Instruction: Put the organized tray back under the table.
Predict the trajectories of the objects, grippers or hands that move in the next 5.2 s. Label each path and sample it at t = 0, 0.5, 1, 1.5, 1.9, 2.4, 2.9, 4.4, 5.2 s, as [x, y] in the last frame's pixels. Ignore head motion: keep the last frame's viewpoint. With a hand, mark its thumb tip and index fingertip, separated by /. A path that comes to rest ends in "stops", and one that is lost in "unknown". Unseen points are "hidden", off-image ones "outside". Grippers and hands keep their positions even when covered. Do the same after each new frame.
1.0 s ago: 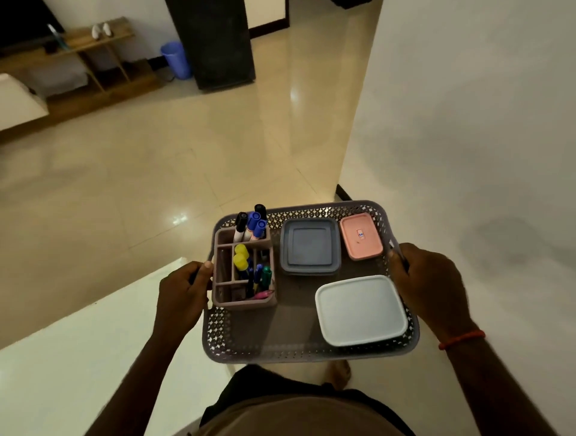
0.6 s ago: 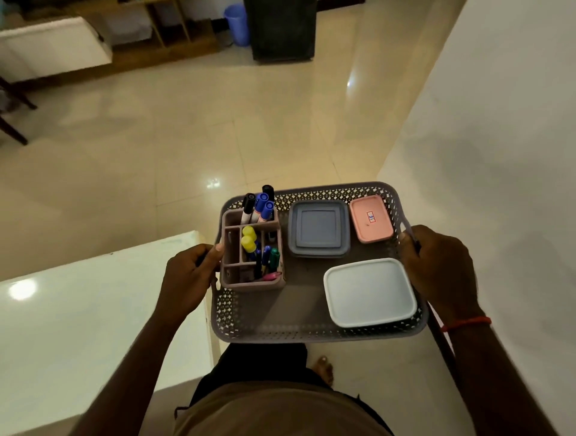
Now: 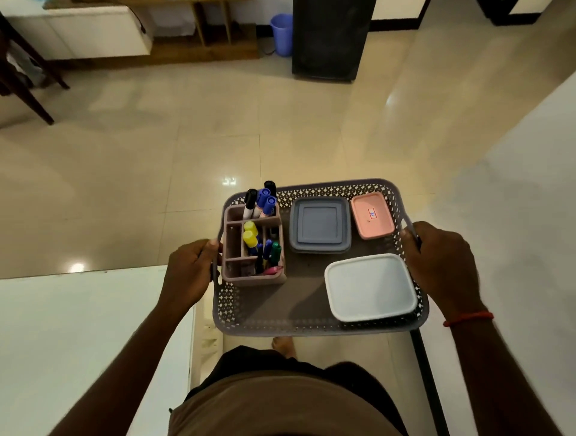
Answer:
gray perforated tray with containers and pen organizer: [319, 259] [304, 182] [287, 113] [229, 85] [195, 65] [163, 43] [123, 51] [21, 74] [30, 117]
left hand: [211, 238]/[225, 259] [213, 179]/[227, 193] [207, 127]/[222, 133] [160, 108]/[176, 113] [132, 96]/[149, 104] [117, 79]/[136, 77] [97, 94]/[115, 92] [74, 92]/[72, 86] [100, 133]/[91, 132]
right hand: [410, 229]/[416, 244] [371, 150]/[377, 160] [333, 77]/[339, 86] [262, 49]/[271, 57] [220, 27]/[228, 33] [171, 10]/[177, 15] [115, 17]/[123, 19] outside outside

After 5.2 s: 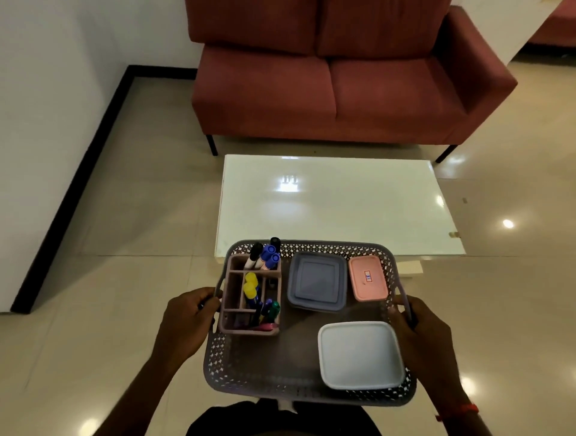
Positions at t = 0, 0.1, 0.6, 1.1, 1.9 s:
gray perforated tray with containers and pen organizer: [310, 322] [306, 314] [305, 296] [288, 305] [282, 282]
left hand: [213, 298]/[227, 301] [213, 297]/[228, 294] [233, 305]/[250, 284] [241, 315]/[247, 302] [253, 283]/[253, 277]
right hand: [390, 306]/[389, 305] [383, 297]/[379, 296] [361, 289]/[356, 292] [327, 304]/[325, 301] [310, 279]/[312, 275]

